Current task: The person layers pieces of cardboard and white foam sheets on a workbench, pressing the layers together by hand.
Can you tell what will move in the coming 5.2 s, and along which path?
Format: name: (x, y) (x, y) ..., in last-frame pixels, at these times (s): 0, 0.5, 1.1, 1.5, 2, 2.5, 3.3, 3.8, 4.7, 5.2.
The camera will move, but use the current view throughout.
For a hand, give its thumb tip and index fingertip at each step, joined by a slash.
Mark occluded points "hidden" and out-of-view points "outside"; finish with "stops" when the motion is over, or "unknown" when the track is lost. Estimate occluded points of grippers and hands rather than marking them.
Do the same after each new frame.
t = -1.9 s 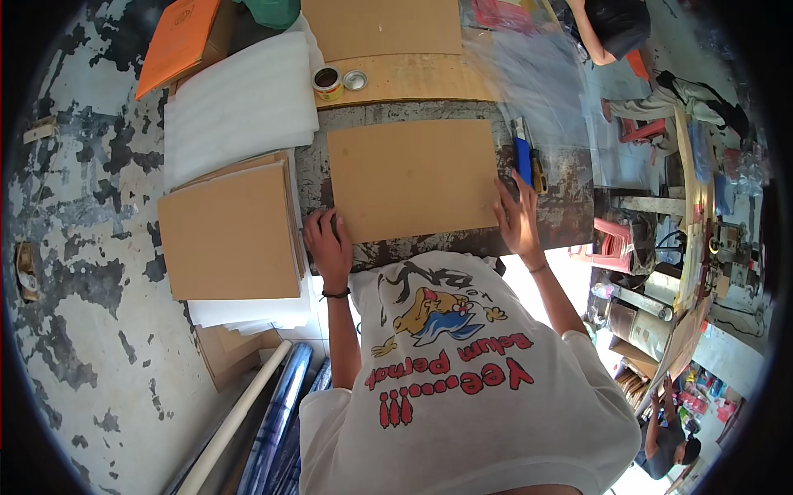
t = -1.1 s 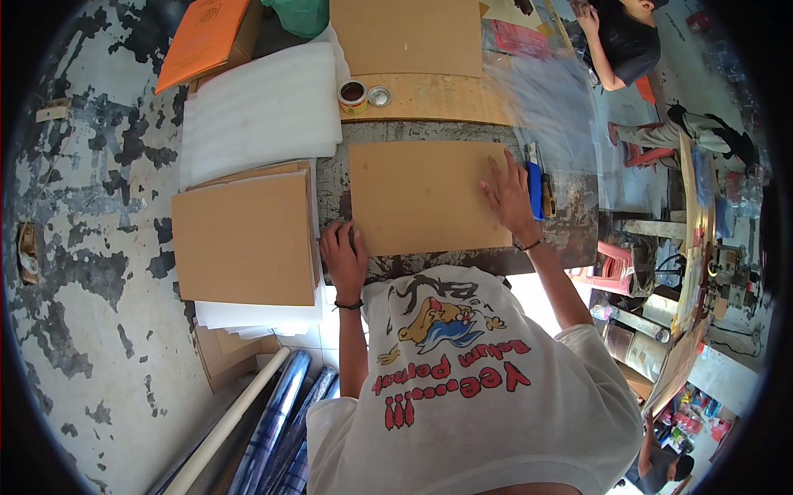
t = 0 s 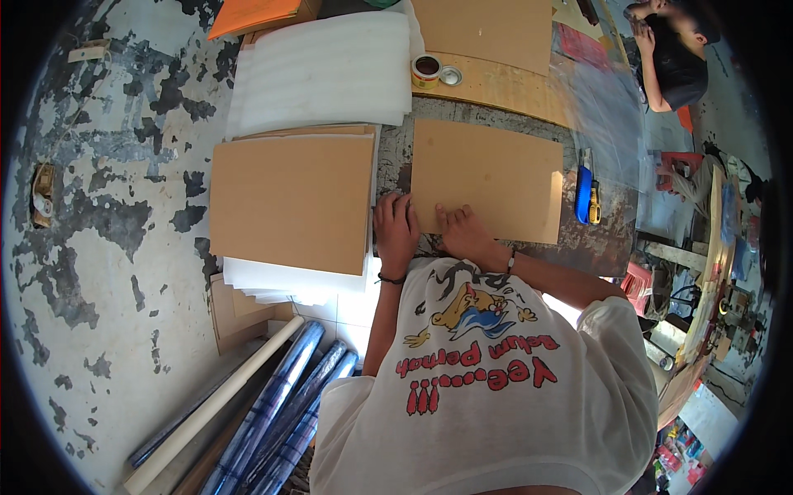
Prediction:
white foam sheet: (321, 73) (321, 73) (321, 73) (315, 72) (328, 2) (506, 147) (492, 184) stops
left hand: (412, 207)/(407, 195) (409, 205)/(404, 194) (416, 149)/(407, 131) (374, 110)/(362, 80) (294, 97)/(280, 75) (447, 190)/(449, 167) (405, 177)/(404, 165) (418, 144)/(405, 131) (418, 138)/(414, 120) (419, 137)/(415, 119)
right hand: (440, 247)/(439, 206) (427, 242)/(440, 234) (544, 186)/(543, 185) (549, 196)/(542, 192) (553, 177)/(549, 169) (582, 177)/(567, 154) (545, 168)/(570, 145) (543, 166)/(567, 143) (543, 167)/(563, 149) (550, 164)/(558, 156)

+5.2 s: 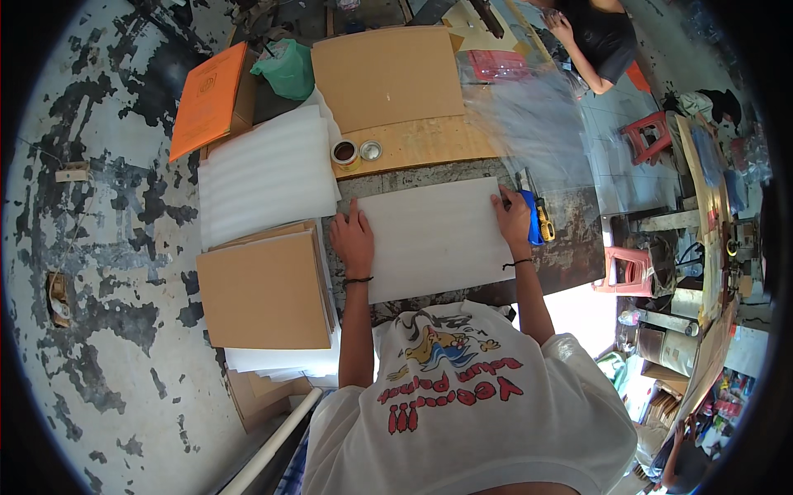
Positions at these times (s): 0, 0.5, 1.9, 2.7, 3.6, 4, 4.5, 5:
right hand: (493, 198)/(500, 186) (494, 197)/(498, 187) (476, 238)/(484, 209) (478, 240)/(487, 212) (460, 225)/(470, 195) (454, 224)/(459, 194) (484, 235)/(499, 208) (498, 221)/(518, 208)

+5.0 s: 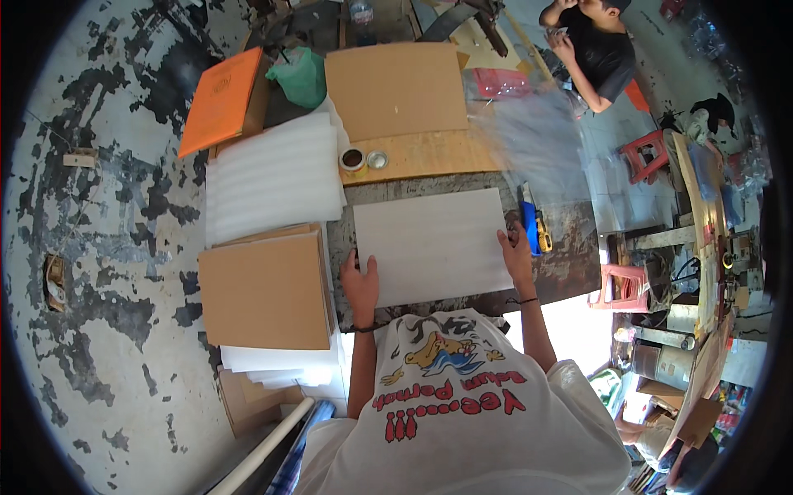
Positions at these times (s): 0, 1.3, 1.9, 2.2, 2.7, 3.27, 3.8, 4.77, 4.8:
brown cardboard sheet: hidden (401, 198) (279, 274) (259, 289) (262, 291) stops
white foam sheet: (431, 246) (405, 211) hidden hidden hidden hidden hidden hidden hidden
left hand: (372, 257)/(354, 250) (286, 239)/(281, 230) (188, 306)/(200, 285) (203, 315)/(195, 293) (202, 311)/(198, 303) (211, 313)/(202, 307) (439, 249)/(437, 228) (435, 183)/(434, 168) (433, 178)/(431, 168)
right hand: (499, 232)/(518, 220) (515, 189)/(519, 166) (374, 249)/(360, 247) (327, 294)/(314, 295) (329, 307)/(316, 306) (397, 265)/(399, 260) (441, 245)/(433, 241) (519, 181)/(430, 178) (518, 181)/(428, 178)

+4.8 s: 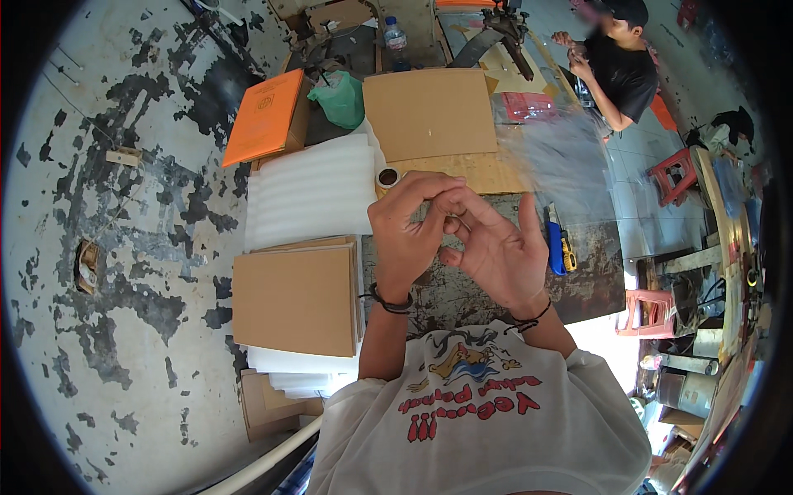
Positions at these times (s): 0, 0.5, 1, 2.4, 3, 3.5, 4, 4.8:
left hand: (453, 191)/(451, 181) (468, 205)/(469, 182) (487, 227)/(493, 210) (475, 226)/(473, 204) (460, 211)/(467, 214) (428, 205)/(448, 216) (445, 220)/(454, 210) (498, 257)/(498, 235)
right hand: (530, 194)/(448, 190) (538, 204)/(461, 183) (540, 217)/(479, 212) (559, 215)/(470, 207) (530, 244)/(458, 215) (536, 219)/(471, 208) (535, 212)/(475, 202) (528, 214)/(492, 237)

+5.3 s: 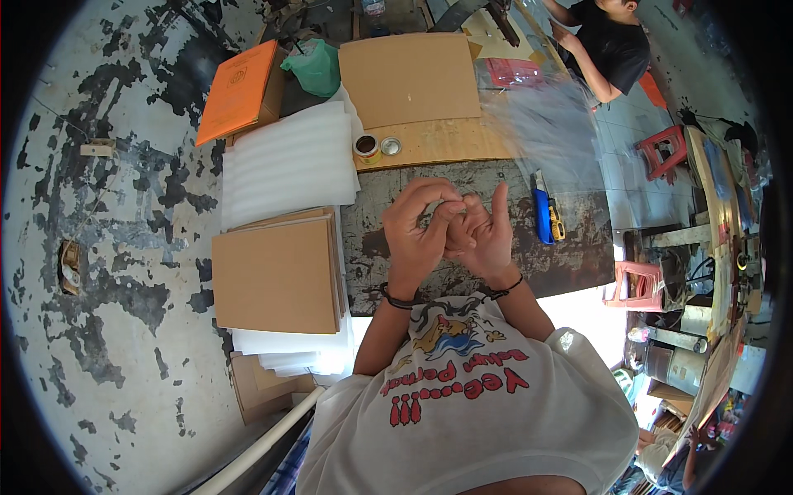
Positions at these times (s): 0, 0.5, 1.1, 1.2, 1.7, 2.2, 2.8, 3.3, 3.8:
left hand: (458, 200)/(452, 196) (422, 179)/(444, 184) (435, 180)/(445, 178) (442, 183)/(445, 173) (433, 177)/(437, 180) (403, 173)/(419, 187) (436, 198)/(430, 182) (412, 209)/(410, 211) (424, 248)/(414, 245)
right hand: (509, 186)/(459, 196) (505, 183)/(435, 177) (509, 183)/(444, 167) (510, 184)/(442, 169) (500, 194)/(435, 174) (523, 181)/(463, 159) (508, 183)/(434, 187) (472, 202)/(420, 217) (434, 230)/(442, 242)

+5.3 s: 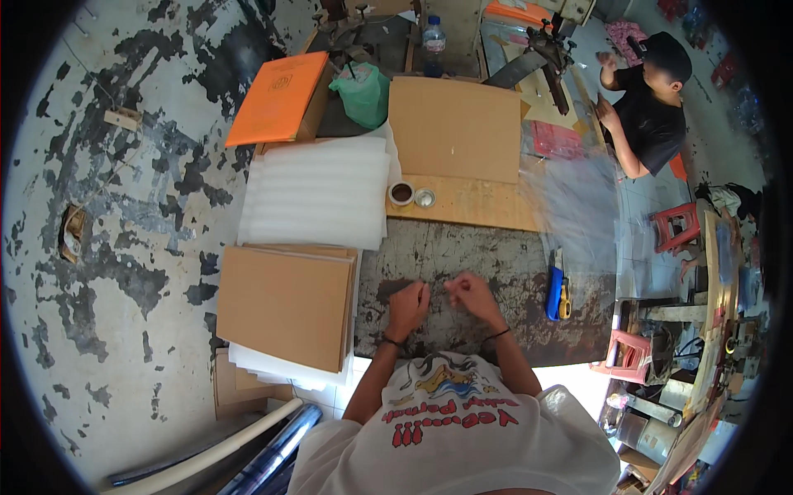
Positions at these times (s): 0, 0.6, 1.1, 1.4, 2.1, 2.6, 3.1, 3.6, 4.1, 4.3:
brown cardboard sheet: (455, 129) (455, 129) (458, 129) (476, 122) (477, 282) (458, 285) stops
left hand: (430, 287)/(422, 292) (431, 288)/(415, 301) (434, 285)/(416, 296) (435, 282)/(418, 292) (409, 293)/(401, 274) (422, 327)/(389, 289) (371, 335)/(352, 314) (330, 289)/(299, 263) (334, 285)/(308, 258) (322, 282)/(295, 256)
right hand: (453, 281)/(449, 284) (490, 168)/(522, 151) (501, 157)/(518, 154) (531, 136)/(544, 131) (546, 303)/(542, 299) (520, 307)/(535, 293) (518, 310)/(532, 300) (470, 287)/(472, 278) (526, 306)/(530, 300) (527, 305)/(530, 299)

